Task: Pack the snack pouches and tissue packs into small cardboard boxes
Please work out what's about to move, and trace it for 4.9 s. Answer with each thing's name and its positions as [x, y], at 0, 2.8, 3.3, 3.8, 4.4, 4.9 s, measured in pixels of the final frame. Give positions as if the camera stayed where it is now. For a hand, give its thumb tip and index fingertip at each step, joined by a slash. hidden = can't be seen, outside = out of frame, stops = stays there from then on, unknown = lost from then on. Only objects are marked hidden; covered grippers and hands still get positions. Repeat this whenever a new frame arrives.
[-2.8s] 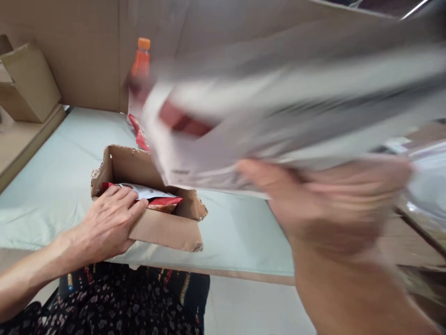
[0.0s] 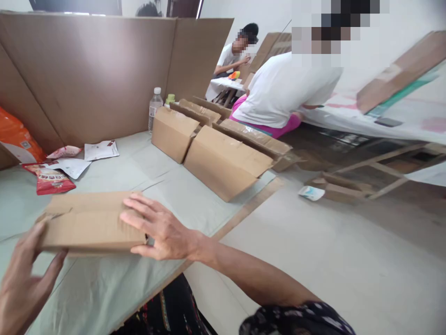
small cardboard box with torn flaps: [94, 223] [154, 151] stops
small cardboard box with clear tape: hidden [52, 265] [56, 271] [60, 278] [90, 257] [84, 243]
red snack pouch: [50, 180] [50, 180] [41, 179] [115, 202] [34, 251] [69, 266]
left hand: [62, 248]/[42, 220] outside unknown
right hand: [130, 253]/[117, 219] [111, 219]/[107, 218] [36, 204]/[43, 180] [120, 196]/[115, 203] [67, 235]/[55, 237] [103, 240]/[97, 254]

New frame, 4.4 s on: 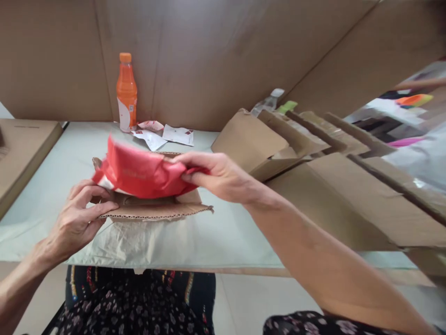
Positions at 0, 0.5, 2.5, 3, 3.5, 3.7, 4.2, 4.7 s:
small cardboard box with clear tape: [153, 203] [153, 191] [159, 193] [161, 198] [160, 186] [160, 184] [162, 196] [167, 188]
red snack pouch: [145, 173] [146, 199] [178, 191] [170, 201] [166, 200] stops
white Su-per Meal pouch: [151, 140] [151, 140] [268, 87] [166, 161] [151, 192] [152, 191] [157, 193] [153, 187]
left hand: [100, 206]/[118, 208] [100, 204]/[117, 203] [165, 208]/[163, 191] [177, 200]/[180, 196] [135, 221]/[152, 212] [133, 212]/[147, 211] [127, 215]/[142, 210] [137, 216]/[146, 201]
right hand: [176, 174]/[164, 171] [177, 195]/[165, 203] [296, 141]/[272, 148] [207, 165]/[188, 169] [173, 197]/[167, 204] [173, 196]/[165, 202] [167, 191]/[157, 196] [150, 128]/[152, 126]

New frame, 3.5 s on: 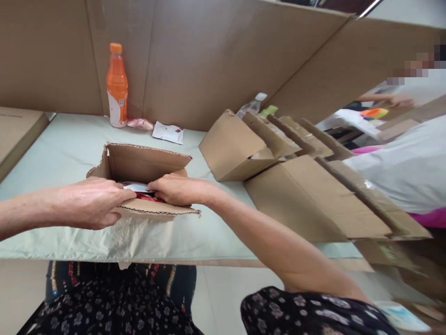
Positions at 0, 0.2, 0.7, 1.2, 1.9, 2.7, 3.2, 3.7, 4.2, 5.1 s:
small cardboard box with clear tape: [145, 181] [146, 181] [149, 195] [156, 193] [153, 192] [154, 184] [151, 178] [147, 183] [170, 181] [265, 192]
pink and red snack pouch: [140, 124] [140, 124] [140, 124] [136, 121] [201, 116] [143, 182] [153, 179] hidden hidden hidden
left hand: [118, 216]/[136, 208] [116, 207]/[131, 207] [110, 209]/[126, 205] [121, 211]/[131, 196] [123, 211]/[137, 203] [124, 212]/[138, 202] [119, 193]/[122, 170] [113, 180]/[122, 168] unknown
right hand: [158, 193]/[152, 200] [158, 192]/[151, 198] [152, 187]/[142, 192] [141, 125]/[143, 123] [191, 140]/[182, 146] [153, 178]/[150, 184] [180, 152]/[169, 145] [171, 210]/[167, 180] [205, 211]/[205, 186] [277, 209]/[308, 196]

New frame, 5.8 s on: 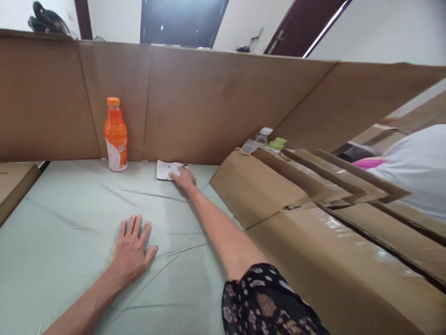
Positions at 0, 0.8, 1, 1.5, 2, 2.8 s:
flat white snack pouch: [169, 170] [147, 166] stops
left hand: [153, 245]/[150, 224] [149, 235]/[146, 218] [150, 231]/[147, 214] [169, 282]/[162, 253] outside/[184, 331] outside
right hand: [171, 174]/[177, 168] [169, 235]/[168, 219] [168, 231]/[170, 216] [174, 255]/[178, 236] outside/[189, 309] outside

